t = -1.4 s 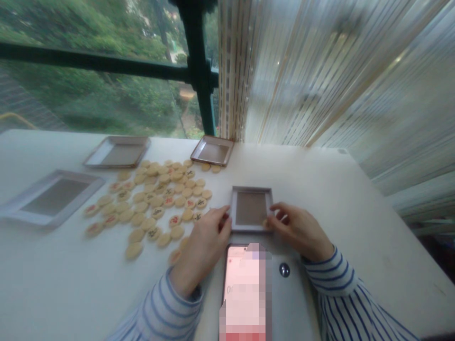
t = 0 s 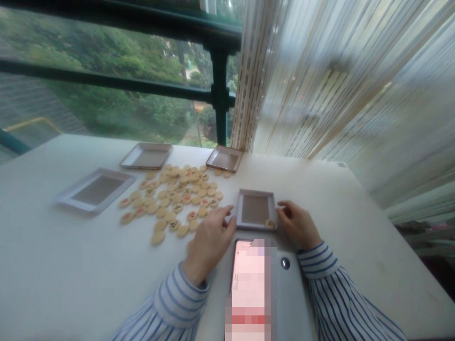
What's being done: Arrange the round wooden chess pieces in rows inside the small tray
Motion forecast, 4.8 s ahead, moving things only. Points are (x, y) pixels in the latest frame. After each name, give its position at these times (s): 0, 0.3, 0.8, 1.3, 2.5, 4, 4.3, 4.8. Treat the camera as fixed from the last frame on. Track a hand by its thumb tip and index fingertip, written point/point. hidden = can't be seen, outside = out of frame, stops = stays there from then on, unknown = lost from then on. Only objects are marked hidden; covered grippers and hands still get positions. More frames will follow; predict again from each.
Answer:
left hand: (235, 218)/(235, 208) (220, 231)/(223, 220) (182, 242)/(183, 227) (153, 226)/(154, 214) (167, 200)/(175, 190) (172, 198)/(175, 193) (172, 198)/(176, 192) (175, 198)/(174, 186)
right hand: (280, 211)/(277, 206) (280, 209)/(277, 211) (259, 222)/(254, 219) (225, 222)/(222, 219) (194, 205)/(190, 203) (189, 204)/(185, 201) (194, 205)/(187, 199) (197, 201)/(191, 196)

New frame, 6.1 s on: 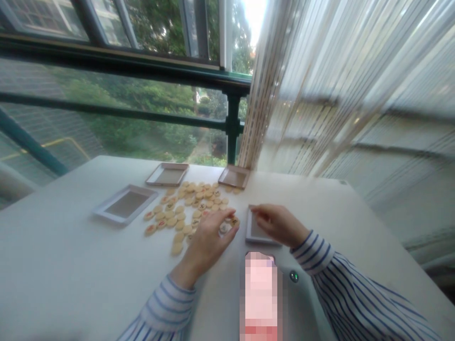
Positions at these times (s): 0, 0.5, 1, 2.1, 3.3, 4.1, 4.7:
round wooden chess piece: (233, 220) (252, 219) (264, 216) (268, 222) (267, 228) (268, 234) (268, 236)
left hand: (236, 227)/(236, 212) (253, 227)/(255, 212) (266, 223)/(267, 210) (265, 229)/(269, 219) (266, 233)/(270, 227) (268, 236)/(268, 239) (267, 238)/(261, 242)
right hand: (259, 219)/(250, 214) (270, 223)/(263, 221) (276, 222)/(272, 219) (274, 223)/(269, 221) (280, 221)/(275, 219) (284, 220)/(279, 216) (283, 223)/(278, 219)

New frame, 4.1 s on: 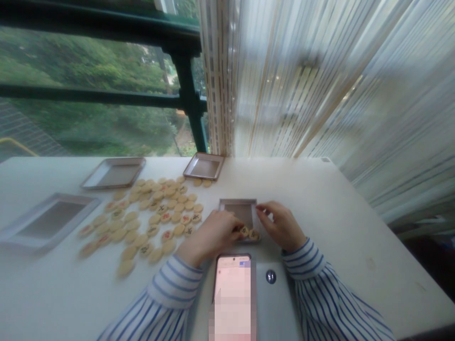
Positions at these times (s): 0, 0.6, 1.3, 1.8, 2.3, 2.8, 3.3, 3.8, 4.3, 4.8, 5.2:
left hand: (244, 234)/(243, 236) (242, 237)/(236, 242) (242, 234)/(241, 242) (243, 234)/(239, 242) (242, 235)/(240, 243) (242, 235)/(243, 242) (242, 235)/(240, 244) (231, 222)/(233, 222) (219, 224)/(225, 215) stops
right hand: (260, 213)/(255, 209) (260, 216)/(254, 213) (262, 222)/(257, 214) (261, 222)/(255, 215) (259, 231)/(252, 229) (260, 234)/(252, 234) (259, 234)/(252, 234) (260, 232)/(251, 227) (260, 230)/(253, 224) (261, 229)/(253, 222) (262, 227)/(255, 220)

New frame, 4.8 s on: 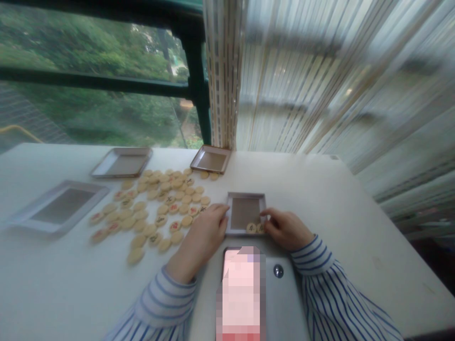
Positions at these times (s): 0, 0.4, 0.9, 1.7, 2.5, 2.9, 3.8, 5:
left hand: (225, 217)/(233, 209) (225, 218)/(230, 209) (199, 229)/(202, 218) (144, 212)/(146, 198) (158, 202)/(164, 192) (157, 201)/(165, 195) (158, 200)/(162, 196) (162, 204)/(162, 192)
right hand: (268, 223)/(260, 217) (269, 222)/(262, 214) (267, 214)/(263, 211) (223, 209)/(221, 208) (193, 194)/(193, 195) (183, 196)/(183, 196) (178, 201)/(180, 199) (193, 195)/(192, 193)

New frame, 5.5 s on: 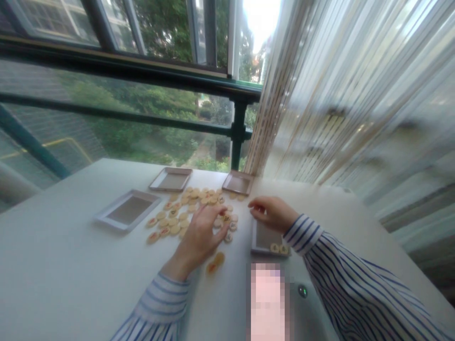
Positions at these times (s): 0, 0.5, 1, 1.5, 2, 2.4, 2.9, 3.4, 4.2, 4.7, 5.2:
round wooden chess piece: (227, 215) (248, 225) (262, 227) (268, 228) (270, 231) (271, 231) (271, 230) (271, 230) (267, 235) (267, 237) (268, 239)
left hand: (228, 225)/(228, 211) (247, 231)/(251, 217) (260, 234)/(266, 222) (265, 236)/(270, 226) (268, 242)/(271, 229) (266, 239)/(267, 232) (267, 238)/(271, 228) (265, 235)/(269, 229) (253, 231)/(256, 226) (259, 234)/(264, 230) (264, 240)/(272, 237)
right hand: (253, 213)/(248, 210) (268, 224)/(264, 221) (277, 233)/(271, 230) (276, 234)/(271, 231) (273, 234)/(269, 234) (275, 233)/(270, 229) (275, 234)/(268, 227) (272, 240)/(268, 227) (271, 242)/(267, 237) (269, 244)/(267, 240) (269, 244)/(267, 240)

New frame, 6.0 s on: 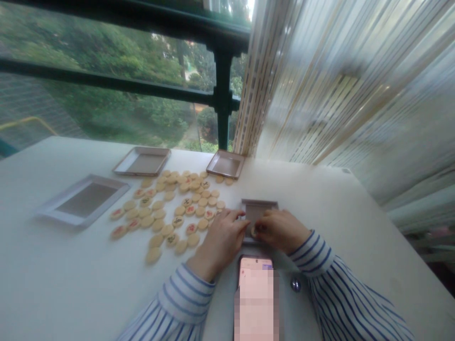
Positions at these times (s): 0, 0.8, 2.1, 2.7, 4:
left hand: (243, 228)/(253, 224) (245, 228)/(252, 226) (247, 229)/(254, 226) (251, 236)/(256, 234) (252, 237)/(256, 237)
right hand: (256, 235)/(258, 233) (258, 231)/(256, 233) (268, 231)/(261, 229) (274, 234)/(269, 231) (272, 236)/(264, 237)

